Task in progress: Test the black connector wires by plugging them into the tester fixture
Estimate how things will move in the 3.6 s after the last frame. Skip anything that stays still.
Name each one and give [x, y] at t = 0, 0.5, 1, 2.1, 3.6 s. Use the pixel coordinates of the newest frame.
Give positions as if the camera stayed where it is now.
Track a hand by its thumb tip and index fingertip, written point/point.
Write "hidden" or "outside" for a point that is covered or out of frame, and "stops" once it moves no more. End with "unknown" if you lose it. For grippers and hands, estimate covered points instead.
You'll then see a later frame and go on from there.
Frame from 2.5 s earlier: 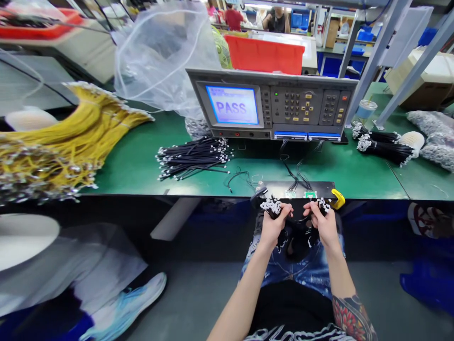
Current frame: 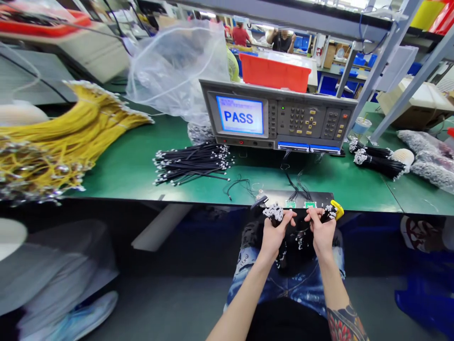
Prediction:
bundle of black wires with white connectors: [275, 219] [275, 216] [276, 215] [290, 236] [280, 228]
bundle of black wires with white connectors: [327, 216] [334, 225] [331, 225] [328, 233] [325, 217]
left hand: [294, 211]/[294, 216] [293, 209]/[292, 217] [294, 207]/[292, 216] [311, 237]/[307, 249] [298, 223]/[301, 231]
right hand: [310, 206]/[308, 213] [320, 214]/[317, 216] [319, 215]/[315, 217] [307, 226]/[305, 228] [308, 208]/[305, 217]

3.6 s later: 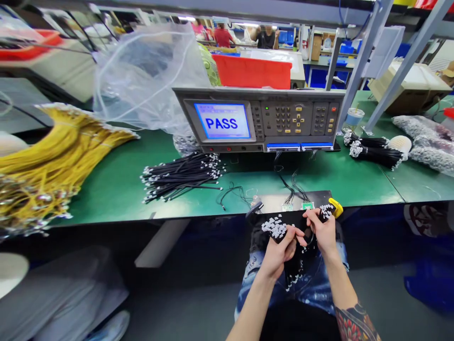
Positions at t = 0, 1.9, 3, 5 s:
bundle of black wires with white connectors: [277, 234] hidden [280, 234] [271, 221]
bundle of black wires with white connectors: [324, 216] [325, 220] [344, 221] [328, 219]
right hand: [306, 208]/[304, 218] [311, 213]/[305, 219] [332, 209]/[331, 213] [315, 210]/[310, 217]

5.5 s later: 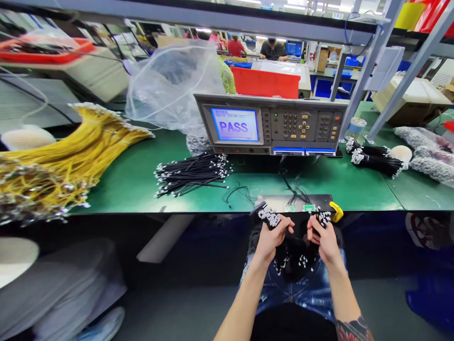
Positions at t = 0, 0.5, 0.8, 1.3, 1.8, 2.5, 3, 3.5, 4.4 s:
bundle of black wires with white connectors: [272, 223] [288, 239] [282, 234] [266, 226] [272, 227] [274, 223] [275, 220] [274, 220] [286, 234]
bundle of black wires with white connectors: [321, 222] [317, 233] [335, 223] [328, 222] [324, 222] [325, 220] [325, 219] [326, 223] [318, 229]
left hand: [294, 217]/[292, 225] [312, 246]/[305, 242] [300, 232]/[302, 241] [285, 223]/[287, 221] [292, 222]/[296, 228] [294, 214]/[294, 220] [294, 212]/[294, 221] [293, 211]/[294, 217] [306, 235]/[307, 242]
right hand: [310, 217]/[308, 228] [296, 233]/[297, 234] [323, 210]/[321, 216] [312, 214]/[310, 219] [309, 211]/[306, 222] [309, 209]/[307, 218] [309, 210]/[308, 217] [312, 212]/[308, 220] [297, 227]/[297, 230]

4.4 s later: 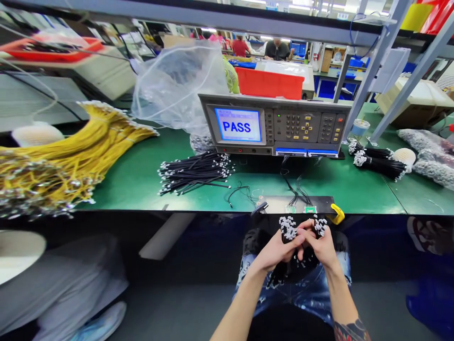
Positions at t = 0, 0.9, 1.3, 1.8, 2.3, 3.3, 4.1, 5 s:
bundle of black wires with white connectors: [287, 234] [283, 230] [281, 233] [269, 228] [275, 226] [275, 220] [290, 232] [267, 226]
bundle of black wires with white connectors: [319, 230] [327, 229] [338, 223] [325, 224] [325, 221] [324, 220] [322, 233] [330, 226]
left hand: [307, 236]/[307, 243] [302, 224]/[301, 234] [299, 228]/[298, 235] [289, 223]/[291, 227] [295, 221]/[296, 227] [293, 211]/[292, 219] [307, 234]/[301, 242] [288, 222]/[289, 221]
right hand: [298, 227]/[298, 230] [309, 221]/[305, 222] [324, 212]/[320, 217] [310, 213]/[308, 220] [309, 211]/[308, 219] [310, 212]/[307, 219] [300, 231]/[302, 233] [313, 214]/[312, 220]

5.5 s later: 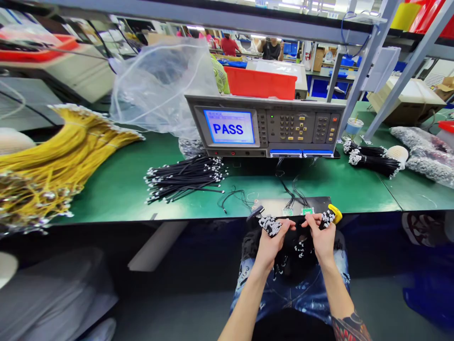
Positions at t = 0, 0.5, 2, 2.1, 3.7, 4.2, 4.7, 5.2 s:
bundle of black wires with white connectors: [272, 229] [272, 224] [278, 233] [273, 231] [273, 227] [271, 226] [283, 237] [280, 235]
bundle of black wires with white connectors: [325, 222] [326, 221] [341, 223] [347, 225] [325, 222] [318, 223] [316, 230] [341, 229]
left hand: [293, 219]/[294, 224] [291, 215]/[290, 223] [297, 230]/[298, 235] [292, 225]/[293, 228] [289, 214]/[288, 221] [292, 216]/[289, 224] [306, 245]/[304, 222] [300, 232]/[301, 236]
right hand: [306, 213]/[307, 219] [307, 212]/[308, 219] [328, 213]/[327, 215] [337, 212]/[335, 214] [309, 212]/[307, 218] [308, 214]/[304, 226] [298, 229]/[298, 232] [326, 217]/[327, 221]

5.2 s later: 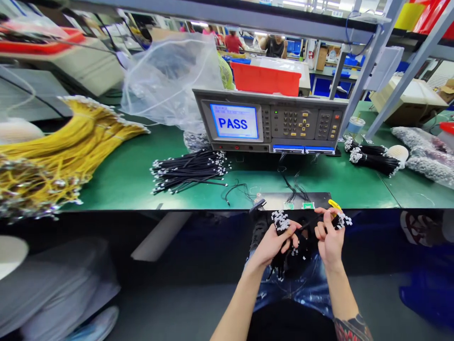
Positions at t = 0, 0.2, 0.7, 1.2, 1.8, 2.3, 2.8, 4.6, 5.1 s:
bundle of black wires with white connectors: [280, 227] [272, 224] [267, 226] [285, 233] [257, 223] [266, 223] [274, 220] [266, 235] [264, 232]
bundle of black wires with white connectors: [339, 223] [340, 221] [349, 222] [332, 222] [323, 218] [324, 215] [324, 215] hidden hidden
left hand: [300, 224]/[301, 229] [294, 220]/[291, 225] [294, 227]/[290, 224] [304, 233]/[301, 237] [278, 215]/[279, 216] [288, 214]/[290, 217] [290, 210]/[290, 216] [286, 227]/[287, 232] [287, 226]/[287, 233]
right hand: [325, 210]/[326, 215] [329, 209]/[330, 214] [338, 208]/[337, 214] [321, 210]/[322, 214] [308, 209]/[307, 214] stops

